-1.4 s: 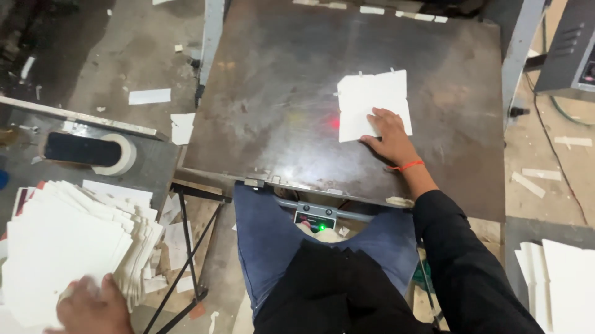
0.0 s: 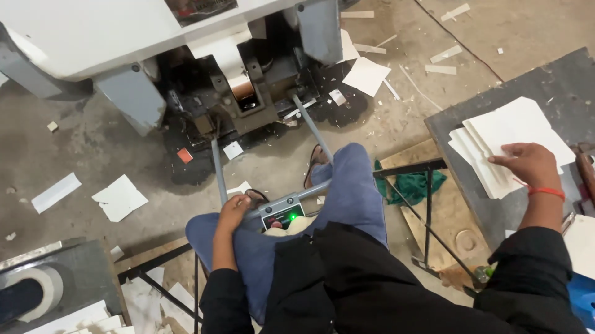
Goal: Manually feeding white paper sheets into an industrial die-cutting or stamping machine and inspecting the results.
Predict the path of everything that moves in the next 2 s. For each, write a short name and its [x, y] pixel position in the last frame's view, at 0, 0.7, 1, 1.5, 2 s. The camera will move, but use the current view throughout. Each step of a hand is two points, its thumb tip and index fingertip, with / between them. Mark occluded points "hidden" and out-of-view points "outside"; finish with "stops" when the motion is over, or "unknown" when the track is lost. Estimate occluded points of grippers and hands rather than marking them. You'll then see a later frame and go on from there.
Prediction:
white paper sheet: hidden hidden [219, 23] [219, 138] outside
white paper sheet: [522, 139] [516, 141] [453, 46] [231, 47] [216, 43]
left hand: [249, 200]/[249, 199] [244, 198]/[234, 194] [278, 141]/[280, 139] [220, 179]/[221, 163] outside
right hand: [490, 160]/[506, 150] [499, 160]/[502, 159] [465, 97]/[460, 80] [269, 76]/[252, 68] [255, 70]/[244, 62]

